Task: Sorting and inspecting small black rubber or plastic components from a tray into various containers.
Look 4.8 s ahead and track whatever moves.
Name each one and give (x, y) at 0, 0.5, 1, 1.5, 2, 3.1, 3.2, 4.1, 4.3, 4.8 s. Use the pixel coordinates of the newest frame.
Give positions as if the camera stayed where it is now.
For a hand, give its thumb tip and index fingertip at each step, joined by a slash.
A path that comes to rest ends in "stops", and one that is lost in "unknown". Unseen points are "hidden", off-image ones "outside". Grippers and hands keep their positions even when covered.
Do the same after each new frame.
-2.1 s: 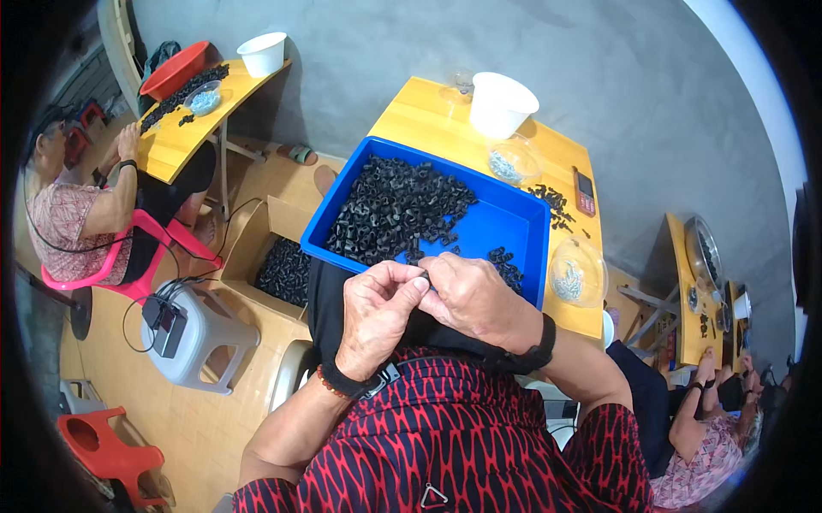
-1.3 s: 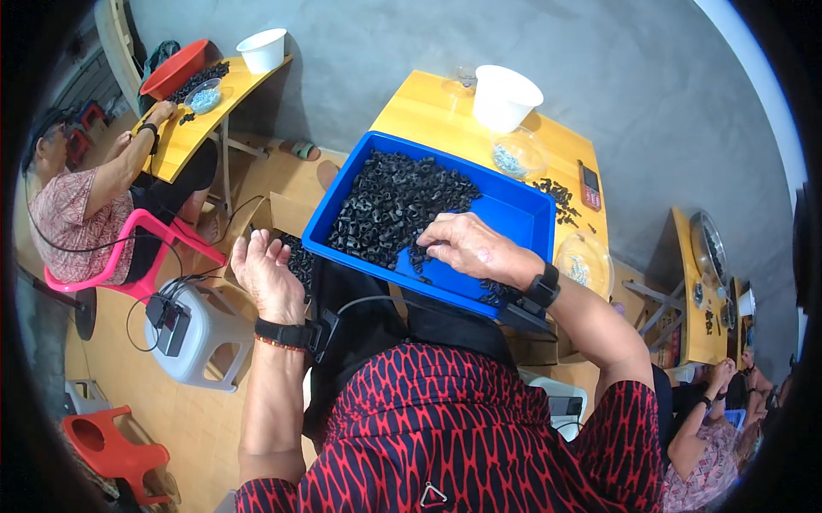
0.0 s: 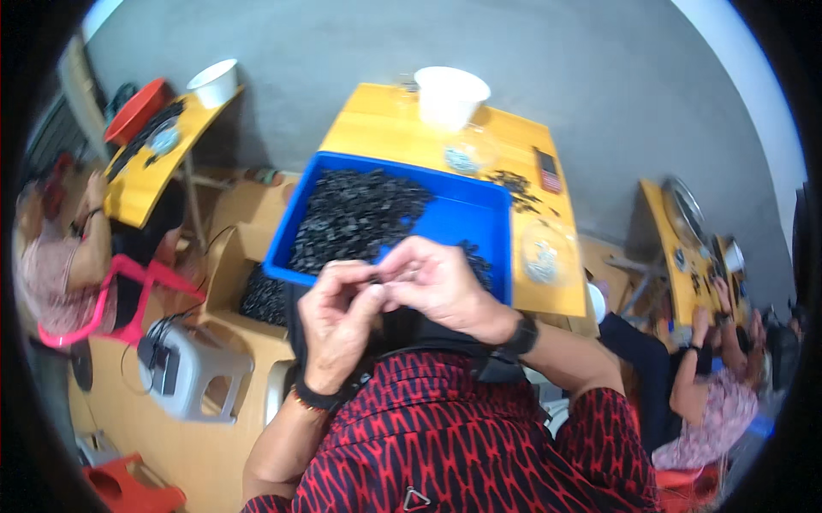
small black plastic clip piece: (376, 278) (364, 279) (359, 280) (360, 278) (360, 277) (378, 283) (379, 282) (398, 287) (399, 288) (404, 291)
small silver metal fastener: hidden hidden hidden hidden (533, 241) (484, 249) (481, 251) (417, 286) stops
left hand: (383, 291)/(375, 274) (370, 285)/(365, 270) (361, 283)/(359, 267) (362, 281)/(360, 267) (364, 282)/(360, 267) (380, 289)/(381, 273) (382, 289)/(382, 272) (396, 295)/(394, 283) (397, 297)/(396, 284) (400, 299)/(400, 287)
right hand: (385, 283)/(382, 268) (515, 235)/(512, 230) (528, 253)/(525, 252) (532, 247)/(527, 245) (538, 238)/(533, 235) (495, 246)/(487, 241) (493, 252)/(483, 246) (425, 288)/(424, 282) (425, 288)/(423, 276) (425, 290)/(413, 277)

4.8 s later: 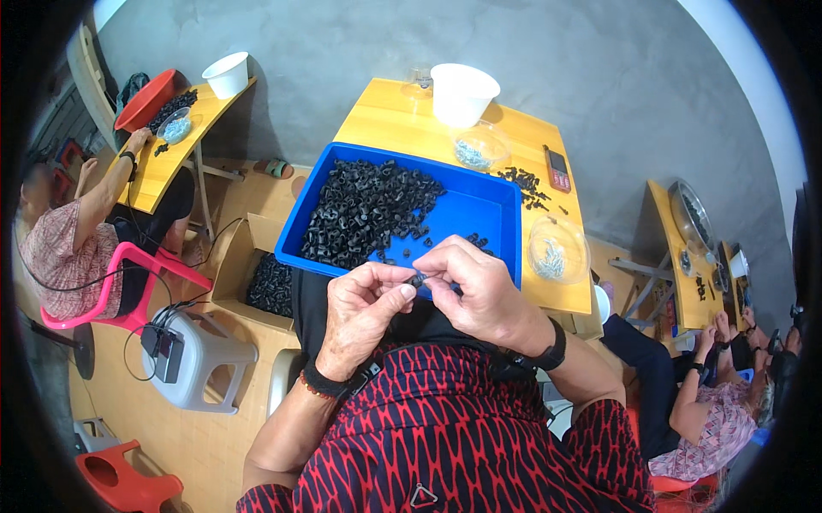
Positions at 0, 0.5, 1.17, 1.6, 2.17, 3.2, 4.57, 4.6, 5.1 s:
small black plastic clip piece: (415, 281) (409, 277) (323, 230) (381, 253) (402, 270) (401, 274) (412, 275) (413, 275) (418, 281)
small black plastic mating piece: hidden hidden hidden (410, 244) (409, 264) hidden hidden hidden hidden
left hand: (411, 288)/(411, 276) (401, 281)/(401, 271) (319, 236)/(315, 228) (377, 259)/(379, 248) (401, 276)/(401, 264) (401, 274)/(402, 270) (405, 277)/(407, 279) (406, 280)/(408, 281) (413, 285)/(411, 290)
right hand: (436, 280)/(425, 266) (433, 277)/(417, 262) (414, 252)/(409, 242) (418, 246)/(405, 241) (418, 258)/(409, 255) (415, 274)/(400, 269) (412, 296)/(427, 278) (413, 297)/(428, 278) (418, 302)/(426, 277)

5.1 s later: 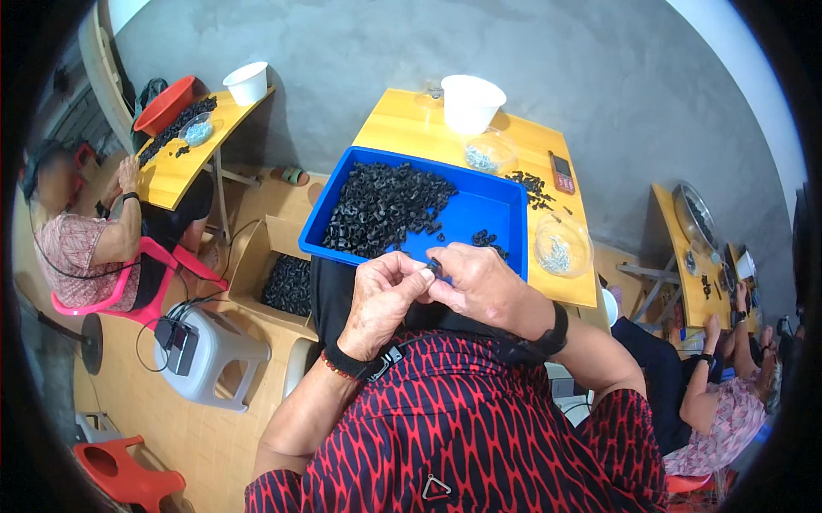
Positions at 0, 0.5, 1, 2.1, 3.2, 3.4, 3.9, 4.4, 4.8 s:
left hand: (429, 272)/(426, 276) (431, 272)/(426, 280) (425, 270)/(423, 274) (417, 264)/(419, 261) (296, 217)/(296, 214) (258, 231)/(261, 233) (268, 228)/(256, 227) (418, 262)/(413, 254) (403, 260)/(405, 254)
right hand: (432, 287)/(440, 264) (438, 287)/(433, 263) (429, 283)/(437, 272) (434, 283)/(427, 254) (448, 239)/(438, 229) (432, 245)/(424, 236) (416, 257)/(411, 248) (435, 262)/(432, 252) (513, 249)/(509, 242)

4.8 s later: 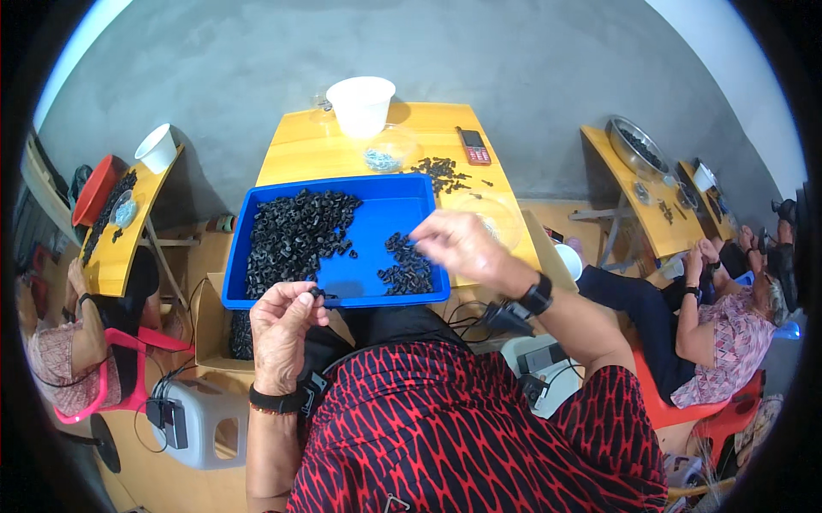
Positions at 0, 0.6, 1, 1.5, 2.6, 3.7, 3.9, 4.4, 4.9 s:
small silver metal fastener: hidden hidden hidden hidden (402, 244) (335, 283) (333, 282) (330, 279) (326, 284)
right hand: (423, 246)/(418, 240) (477, 230)/(474, 229) (475, 223)/(476, 223) (476, 230)/(474, 227) (412, 241)/(406, 236) (345, 283)/(336, 272) (337, 285)/(327, 275) (338, 280)/(331, 264) (342, 284)/(326, 275)

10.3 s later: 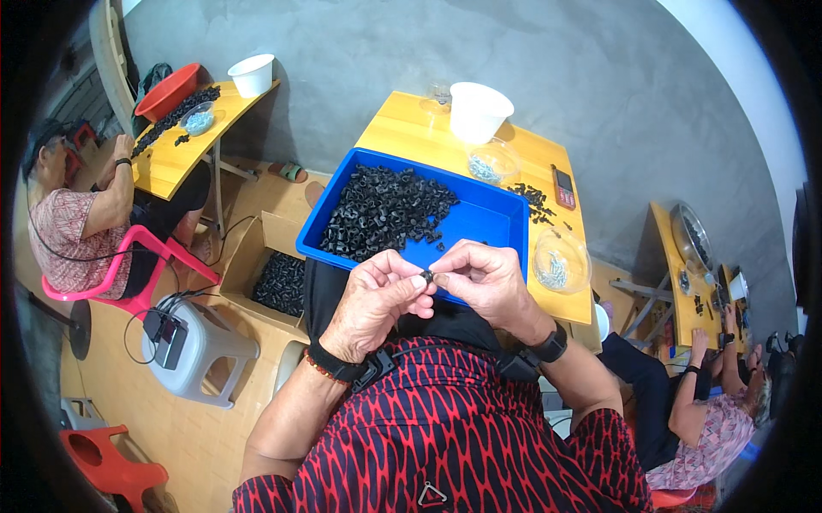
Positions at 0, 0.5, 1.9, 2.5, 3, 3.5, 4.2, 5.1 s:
small black plastic clip piece: (426, 276) (417, 271) (344, 236) (397, 257) (397, 257) (396, 256) (397, 259) hidden
left hand: (419, 276)/(415, 273) (409, 271)/(405, 271) (336, 238)/(341, 229) (391, 257)/(393, 254) (392, 259)/(392, 254) (393, 260)/(391, 256) (396, 261)/(396, 257) (405, 266)/(407, 265)
right hand: (440, 280)/(437, 271) (435, 289)/(423, 270) (418, 260)/(413, 257) (401, 243)/(394, 236) (409, 252)/(400, 243) (407, 251)/(401, 243) (412, 256)/(401, 250) (405, 284)/(418, 265)

